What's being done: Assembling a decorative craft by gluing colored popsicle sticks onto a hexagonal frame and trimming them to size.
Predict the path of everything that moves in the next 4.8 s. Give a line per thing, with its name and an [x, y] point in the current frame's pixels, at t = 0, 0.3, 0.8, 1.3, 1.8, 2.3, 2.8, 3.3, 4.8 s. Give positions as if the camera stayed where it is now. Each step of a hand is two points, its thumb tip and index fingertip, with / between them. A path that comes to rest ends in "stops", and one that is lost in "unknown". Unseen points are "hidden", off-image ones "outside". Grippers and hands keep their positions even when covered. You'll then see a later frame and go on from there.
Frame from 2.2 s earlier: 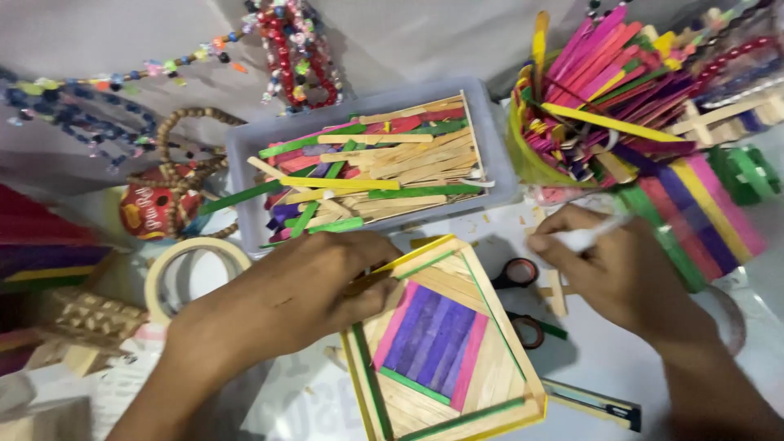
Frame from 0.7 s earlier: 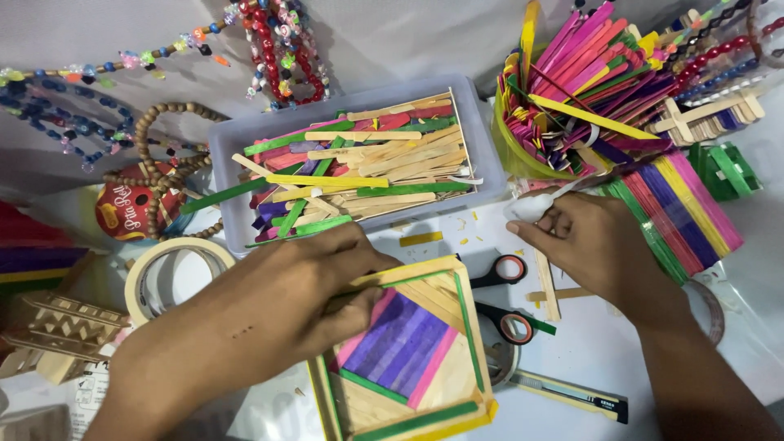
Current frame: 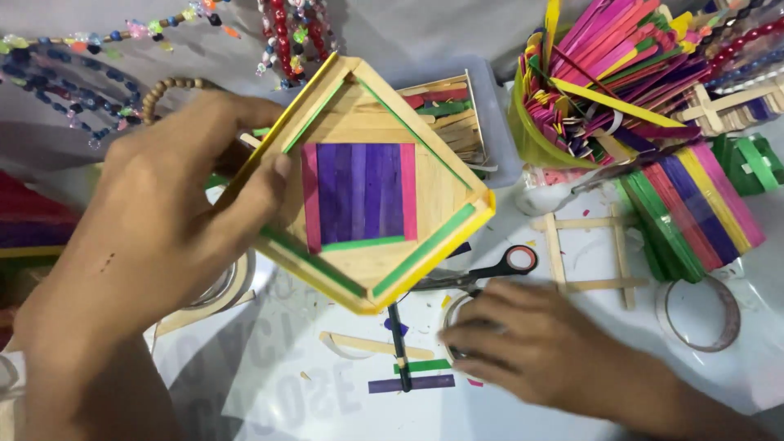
popsicle stick tray with purple center: [359, 190] [339, 156] [420, 268] [419, 317] [455, 327] [469, 333] stops
short yellow popsicle stick piece: [432, 226] [432, 226] [471, 220] [509, 213] [538, 232] [533, 242] [528, 240] [526, 237] [521, 237]
left hand: [278, 161]/[288, 144] [261, 133]/[259, 90] [389, 215]/[422, 184] [371, 274]/[459, 207] [458, 261]/[504, 225] [481, 271]/[510, 231] [480, 267]/[508, 229] [483, 266]/[511, 223] [478, 264]/[516, 227]
right hand: [447, 363]/[442, 337] [464, 335]/[455, 310] [475, 233]/[473, 231] [530, 239]/[533, 221] [546, 243]/[550, 229] [537, 248]/[551, 242] [532, 247]/[545, 240] stops

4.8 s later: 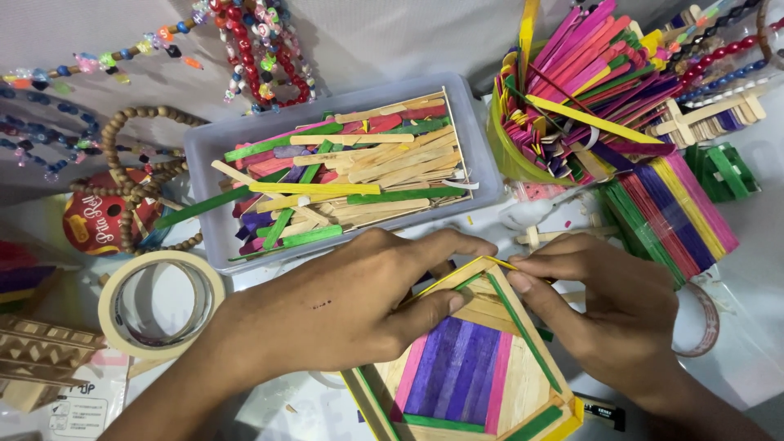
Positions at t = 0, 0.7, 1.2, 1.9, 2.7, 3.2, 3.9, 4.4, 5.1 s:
popsicle stick tray with purple center: [456, 367] [457, 361] [458, 364] [451, 361] [381, 298] [377, 295] [391, 318] [382, 324] [415, 356]
short yellow popsicle stick piece: [505, 263] [506, 251] [501, 253] [508, 253] [422, 163] [412, 157] [434, 179] [418, 162] [462, 225]
left hand: [462, 297]/[499, 254] [461, 280]/[478, 247] [464, 284]/[488, 246] [457, 282]/[479, 245] [364, 212]/[384, 161] [358, 205]/[375, 157] [381, 225]/[403, 183] [363, 218]/[390, 168] [411, 264]/[433, 221]
right hand: [517, 271]/[525, 262] [541, 262]/[533, 241] [523, 268]/[517, 248] [532, 270]/[523, 238] [571, 305]/[549, 278] [528, 354]/[516, 341] [435, 440]/[399, 408] [541, 354]/[512, 323] [643, 353]/[643, 382]

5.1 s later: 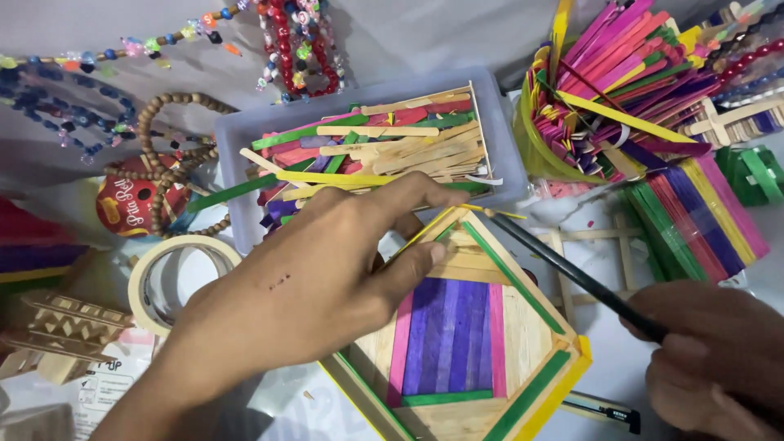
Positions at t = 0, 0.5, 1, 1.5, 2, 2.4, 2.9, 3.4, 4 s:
popsicle stick tray with purple center: [448, 337] [448, 339] [448, 338] [447, 338] [449, 357] [416, 365] [394, 351] stops
black scissors with red-lined handles: [532, 327] [532, 327] [532, 327] [532, 327] [532, 327] [532, 327] [532, 327] [532, 327] [479, 303]
dark green pencil: [582, 279] [569, 291] [565, 290] [561, 288] [620, 190] [541, 219] [509, 247] [499, 249] [433, 323]
short yellow popsicle stick piece: [495, 212] [495, 216] [494, 216] [493, 216] [505, 239] [541, 266] [520, 289] [474, 248] [478, 241]
left hand: [443, 248]/[465, 208] [442, 252]/[469, 213] [444, 252]/[465, 216] [442, 252]/[464, 215] [446, 268]/[471, 234] [418, 309]/[476, 253] [489, 304]/[495, 275] [436, 251]/[444, 249] [435, 247]/[445, 248]
right hand: [670, 351]/[667, 381] [635, 365]/[649, 348] [640, 359]/[636, 345] [632, 365]/[635, 337] [640, 307]/[606, 268] [555, 276]/[585, 266] [536, 303]/[566, 288] [519, 331]/[520, 295] [507, 325]/[478, 291]

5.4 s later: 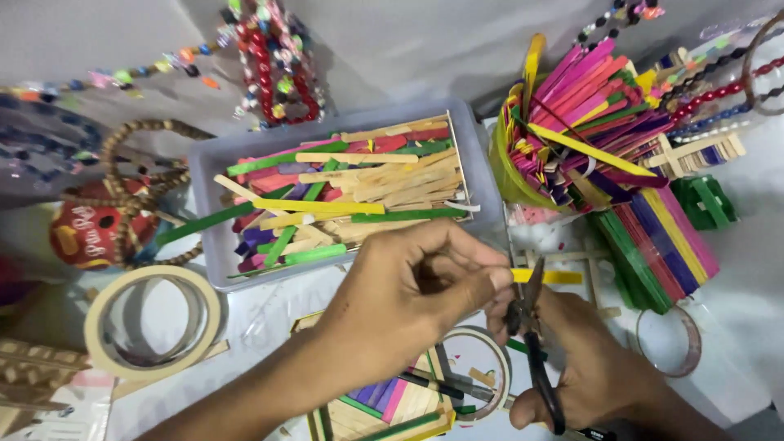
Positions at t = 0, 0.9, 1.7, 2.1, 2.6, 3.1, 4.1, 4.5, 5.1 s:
black scissors with red-lined handles: [528, 321] [505, 316] [509, 318] [507, 315] [502, 311] [500, 305] [501, 308] [503, 319] [504, 319]
short yellow popsicle stick piece: [546, 277] [522, 257] [528, 252] [527, 257] [522, 256] [522, 257] [523, 260] [526, 268] [530, 274]
left hand: [507, 281]/[501, 276] [494, 264]/[493, 261] [496, 264]/[496, 260] [495, 270]/[496, 263] [491, 269]/[494, 270] [489, 267]/[491, 265] [489, 273]/[491, 266] [492, 281]/[489, 299] [503, 285]/[492, 313]
right hand: [511, 419]/[494, 314] [483, 386]/[474, 313] [502, 392]/[470, 291] [506, 397]/[468, 296] [504, 395]/[469, 298] [481, 385]/[472, 309] [469, 390]/[472, 304] [494, 410]/[469, 326] [494, 411]/[473, 326]

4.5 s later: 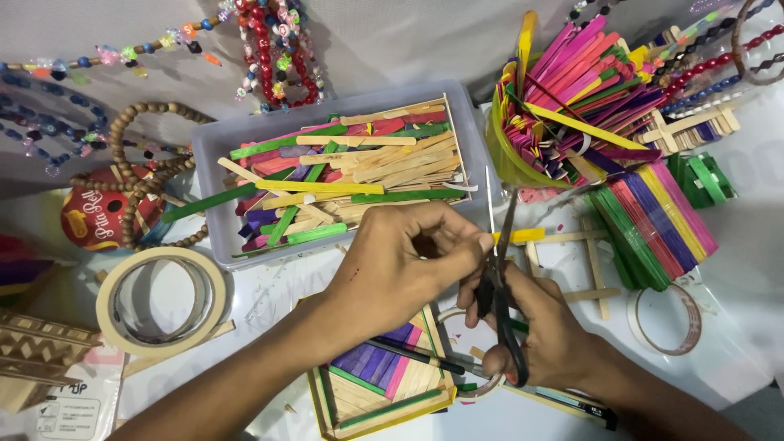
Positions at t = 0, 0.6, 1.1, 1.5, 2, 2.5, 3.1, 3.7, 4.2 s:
black scissors with red-lined handles: [496, 277] [497, 277] [496, 277] [496, 281] [483, 282] [495, 296] [474, 305] [466, 302] [456, 302]
dark green pencil: [416, 355] [416, 355] [416, 355] [416, 355] [416, 355] [416, 355] [416, 355] [416, 355] [449, 318]
short yellow popsicle stick piece: [519, 235] [523, 239] [521, 241] [523, 252] [474, 186] [427, 124] stops
left hand: [486, 242]/[483, 260] [495, 243]/[486, 270] [495, 244]/[481, 271] [493, 260]/[481, 281] [476, 259]/[466, 281] [407, 199]/[394, 218] [455, 275]/[463, 280] [407, 273]/[400, 271] [354, 283]/[364, 286]
right hand: [490, 367]/[466, 297] [489, 368]/[470, 295] [471, 365]/[472, 301] [480, 376]/[467, 294] [463, 369]/[461, 305] [509, 354]/[485, 285] [492, 315]/[496, 272] [479, 324]/[466, 321] [445, 330]/[456, 312]

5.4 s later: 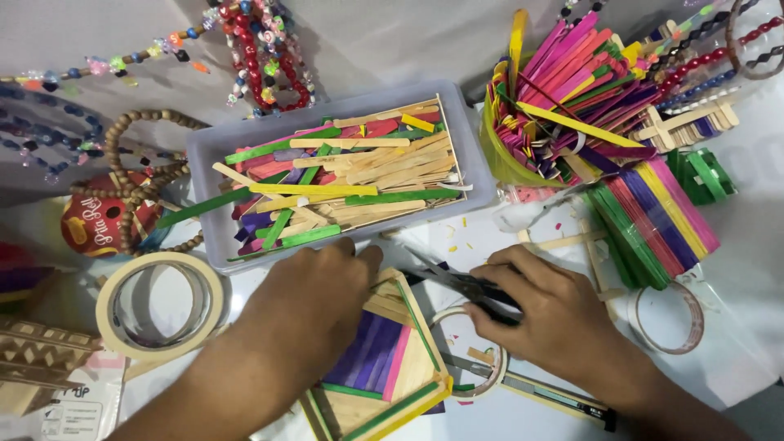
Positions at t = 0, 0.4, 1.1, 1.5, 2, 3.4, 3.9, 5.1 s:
popsicle stick tray with purple center: [370, 355] [351, 370] [431, 360] [451, 342] [451, 335] [450, 340] [455, 337] [459, 339]
black scissors with red-lined handles: [459, 282] [479, 300] [523, 322] hidden hidden hidden hidden hidden
dark green pencil: [472, 288] [450, 276] [457, 259] [457, 259] [457, 259] [457, 259] [457, 259] hidden
left hand: [328, 293]/[360, 276] [347, 304]/[381, 284] [440, 308]/[441, 294] [442, 276]/[456, 265] [457, 318]/[488, 251] [452, 282]/[453, 277] [444, 276]/[450, 258] [448, 287]/[471, 250]
right hand: [470, 300]/[474, 275] [480, 288]/[469, 275] [486, 330]/[478, 294] [507, 304]/[506, 284] [513, 302]/[516, 274] [521, 309]/[518, 279] [533, 308]/[538, 276] [535, 309]/[531, 271]

